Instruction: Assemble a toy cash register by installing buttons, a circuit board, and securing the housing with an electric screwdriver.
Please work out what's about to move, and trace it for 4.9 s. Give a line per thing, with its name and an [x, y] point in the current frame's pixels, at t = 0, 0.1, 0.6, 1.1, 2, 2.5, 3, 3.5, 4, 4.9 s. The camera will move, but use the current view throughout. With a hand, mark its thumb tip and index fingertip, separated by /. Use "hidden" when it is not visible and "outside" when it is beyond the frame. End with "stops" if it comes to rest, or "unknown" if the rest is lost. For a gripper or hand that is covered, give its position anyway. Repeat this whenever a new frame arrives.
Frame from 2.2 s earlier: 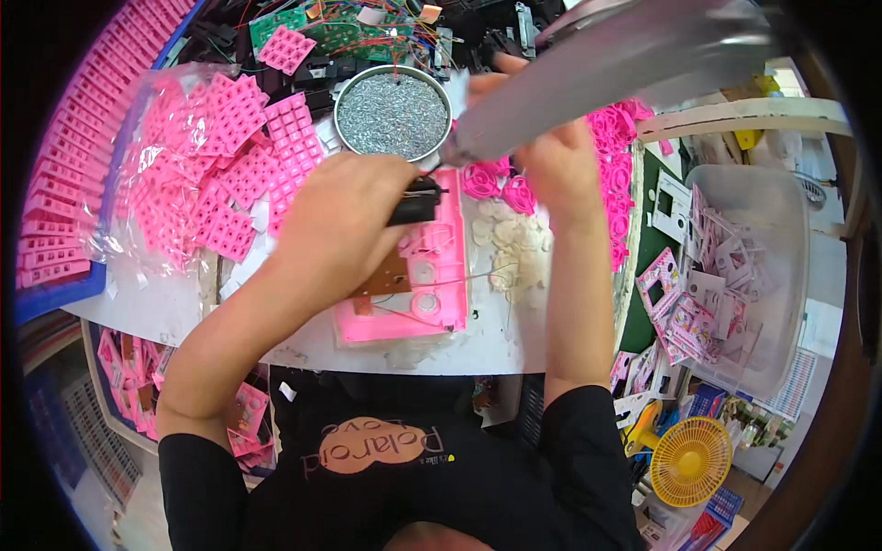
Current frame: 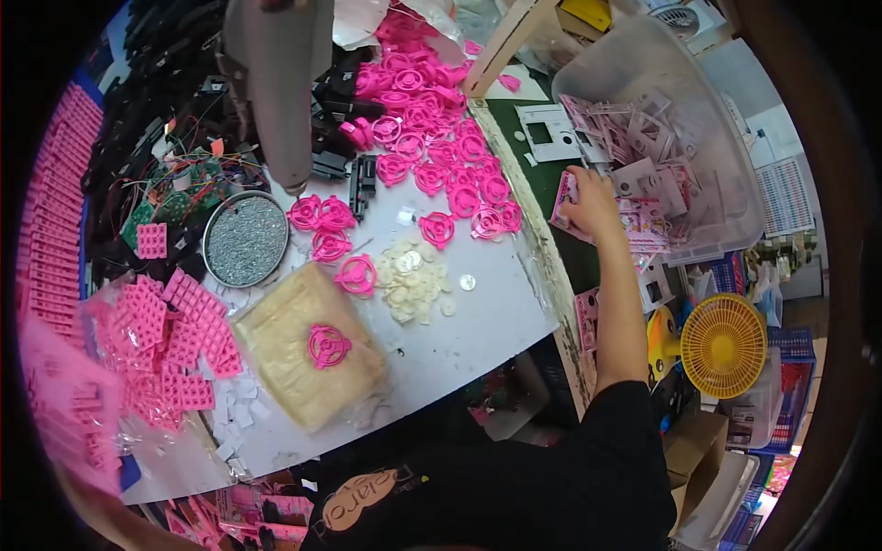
pink toy housing frame: [72, 406] [146, 414] [271, 362] [270, 359] [246, 371] [272, 369] [274, 387] [275, 370] [262, 341] [306, 351]
Hello Kitty printed faceplate: [576, 204] [581, 212] [480, 313] [274, 372] [237, 388] [269, 386] [279, 402] [282, 386] [280, 365] hidden
right hand: [568, 199]/[573, 167] [581, 204]/[583, 169] [476, 284]/[467, 234] [314, 372]/[303, 311] [295, 390]/[292, 320] [300, 425]/[284, 335] [340, 428]/[299, 369] [339, 425]/[306, 366] [343, 366]/[314, 329] [349, 351]/[312, 295]

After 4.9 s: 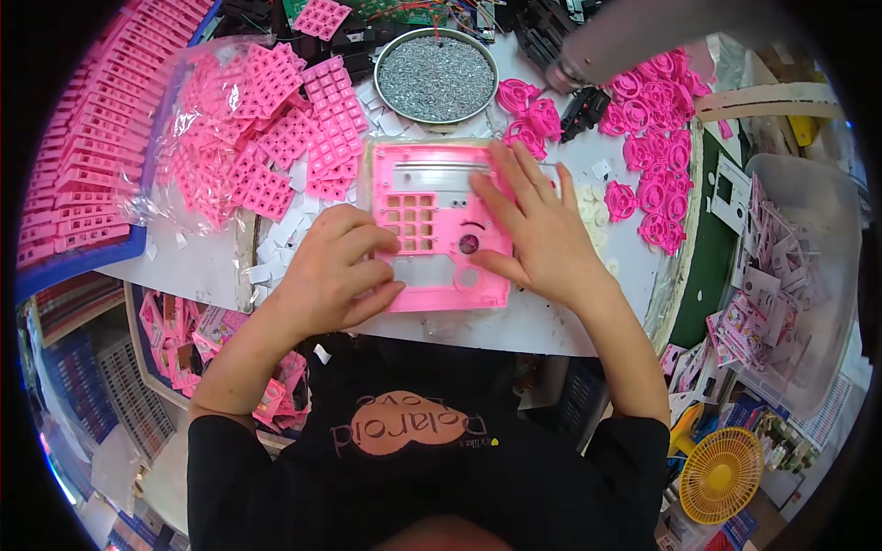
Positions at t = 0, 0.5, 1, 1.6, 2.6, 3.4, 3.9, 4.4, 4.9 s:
grey electric screwdriver: [648, 30] [648, 30] [648, 30] [648, 30] [648, 30] [648, 30] [642, 5] [681, 281] [700, 277]
pink toy housing frame: [441, 227] [433, 218] stops
small white plastic disc: hidden hidden hidden [473, 261] hidden [459, 230] stops
left hand: [381, 285]/[381, 271] [376, 275]/[377, 257] [410, 305]/[429, 262] [469, 281]/[468, 260] [426, 76]/[427, 73] [433, 76]/[436, 75] [460, 221]/[458, 214] [459, 268]/[457, 259] [444, 286]/[463, 240]
right hand: [476, 254]/[480, 176] [468, 242]/[464, 166] [583, 219]/[588, 199] [482, 274]/[493, 251] [473, 228]/[476, 223] [510, 189]/[533, 171] outside [543, 337]/[559, 221] [616, 296]/[637, 221]

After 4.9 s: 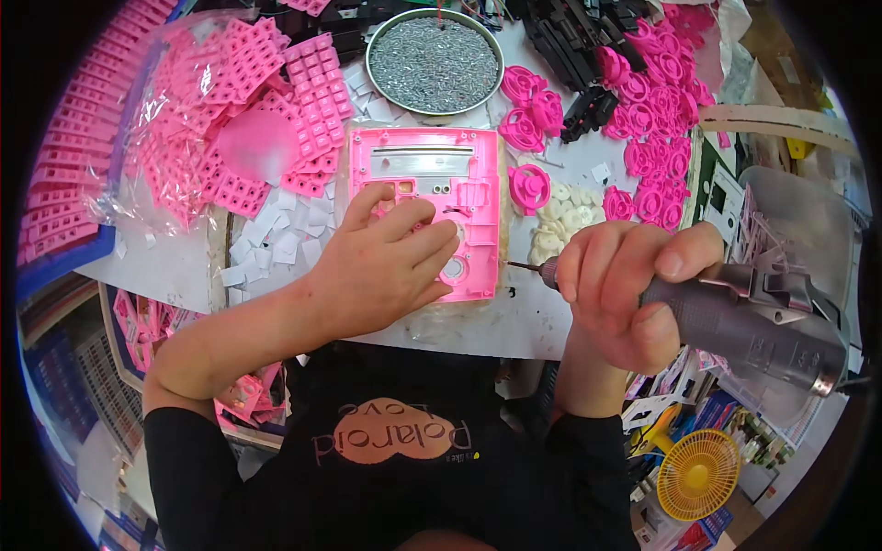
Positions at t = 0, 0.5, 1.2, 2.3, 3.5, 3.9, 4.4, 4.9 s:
grey electric screwdriver: [710, 314] [692, 293] [593, 291] [719, 5] stops
pink button keypad: hidden hidden hidden [413, 249] hidden [384, 218] stops
brown and green wired circuit board: hidden hidden hidden hidden outside hidden outside [191, 114]
left hand: [432, 292]/[455, 245] [429, 282]/[449, 240] [421, 274]/[435, 257] [338, 262]/[343, 222] outside unknown
right hand: [640, 347]/[666, 265] [583, 288]/[618, 218] [445, 254]/[484, 236] [415, 247]/[408, 220] [380, 316]/[377, 216] [376, 274]/[351, 186] outside [326, 84]/[308, 48]

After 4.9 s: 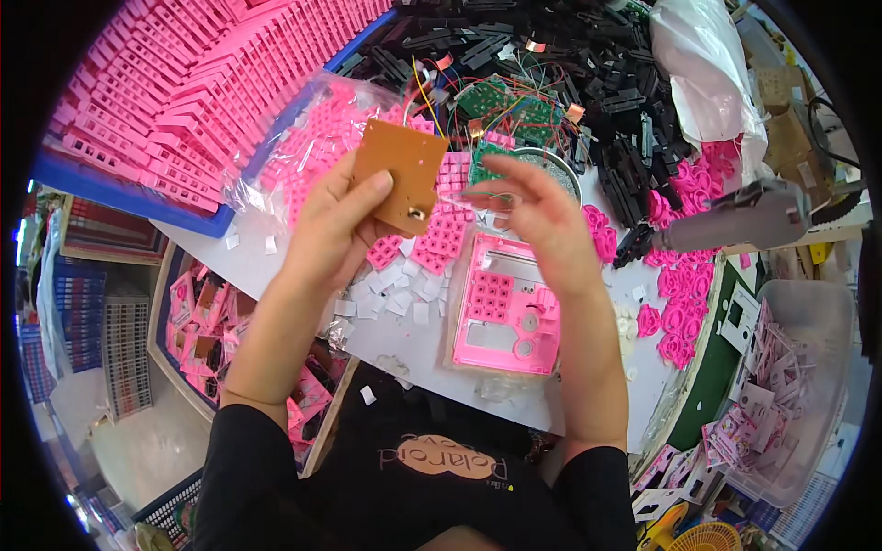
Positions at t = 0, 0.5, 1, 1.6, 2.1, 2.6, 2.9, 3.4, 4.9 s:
brown and green wired circuit board: [397, 176] [442, 262] [424, 263] [402, 243] [402, 289] [466, 350] [593, 477] hidden hidden
brown and green wired circuit board: [492, 164] [492, 164] [492, 164] [492, 164] [492, 164] [492, 164] [492, 164] [492, 164] [452, 272]
left hand: [387, 179]/[402, 149] [431, 278]/[442, 247] [414, 271]/[438, 252] [375, 246]/[413, 233] [374, 276]/[429, 272] [441, 346]/[483, 342] [492, 454]/[517, 400] [454, 240]/[461, 220] [371, 309]/[378, 293]
right hand: [503, 204]/[485, 171] [477, 250]/[478, 238] [512, 227]/[481, 250] [488, 273]/[466, 320] [528, 367]/[542, 366] [503, 389]/[491, 368] [593, 492]/[601, 484] [553, 465]/[566, 449] [483, 306]/[494, 295]

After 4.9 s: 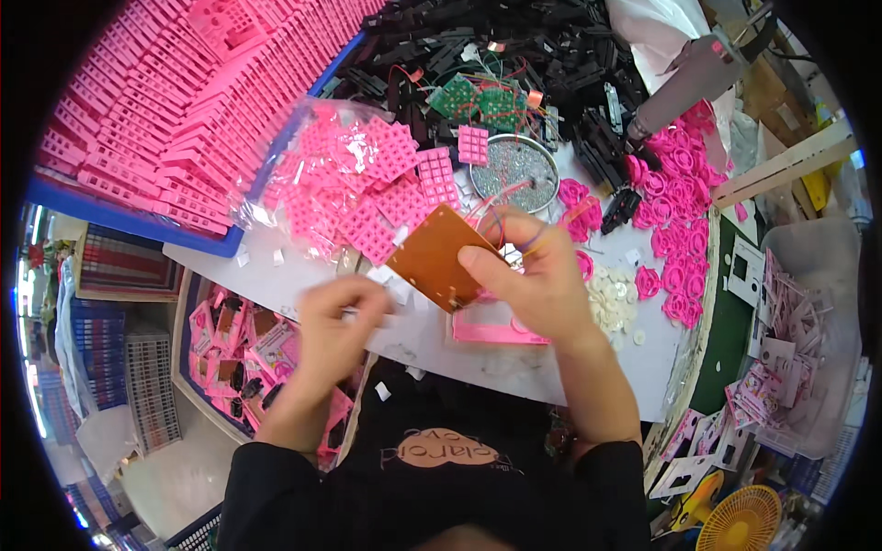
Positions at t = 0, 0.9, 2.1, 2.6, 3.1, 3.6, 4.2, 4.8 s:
brown and green wired circuit board: [444, 258] [408, 260] [500, 328] [495, 281] [489, 278] [487, 271] [487, 273] [490, 280]
left hand: [368, 295]/[374, 280] [381, 260]/[433, 251] [469, 377]/[484, 340] [434, 367]/[441, 323] [464, 323]/[459, 273] [465, 320]/[464, 266] [467, 323]/[463, 266] [467, 337]/[475, 295]
right hand: [458, 268]/[469, 260] [459, 281]/[458, 262] [513, 328]/[508, 308] [501, 271]/[498, 249] [497, 266]/[495, 246] [496, 265]/[500, 245] [497, 271]/[500, 246] [497, 328]/[500, 302]

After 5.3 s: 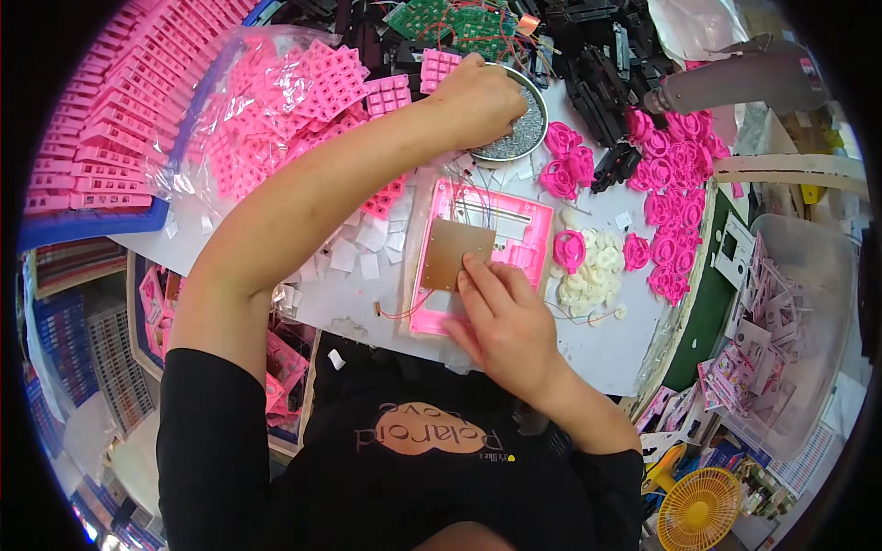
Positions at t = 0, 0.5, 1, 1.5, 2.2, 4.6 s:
grey electric screwdriver: [744, 83] [744, 83] [696, 339] [688, 372] [668, 345] [599, 243]
left hand: [510, 125]/[508, 113] [519, 105]/[498, 97] [474, 312]/[469, 298] [469, 327]/[464, 313] [465, 321]/[440, 316] [407, 224]/[404, 218]
right hand: [458, 323]/[467, 278] [744, 175]/[765, 146] [589, 348]/[626, 261] [567, 405]/[616, 347] [519, 353]/[559, 290] [427, 226]/[447, 195]

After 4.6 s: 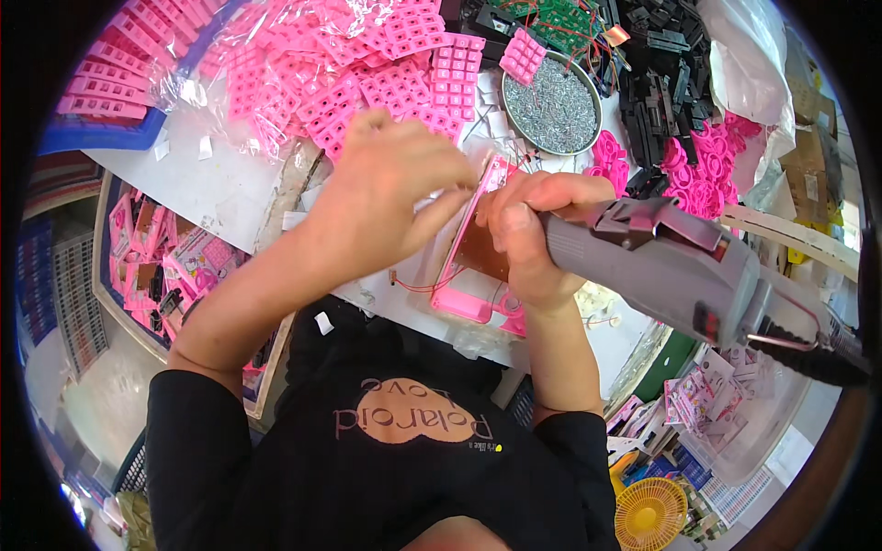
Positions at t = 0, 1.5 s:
grey electric screwdriver: [648, 262] [761, 227]
left hand: [454, 193]/[455, 186] [476, 312]/[481, 301]
right hand: [494, 204]/[531, 179] [547, 282]/[604, 216]

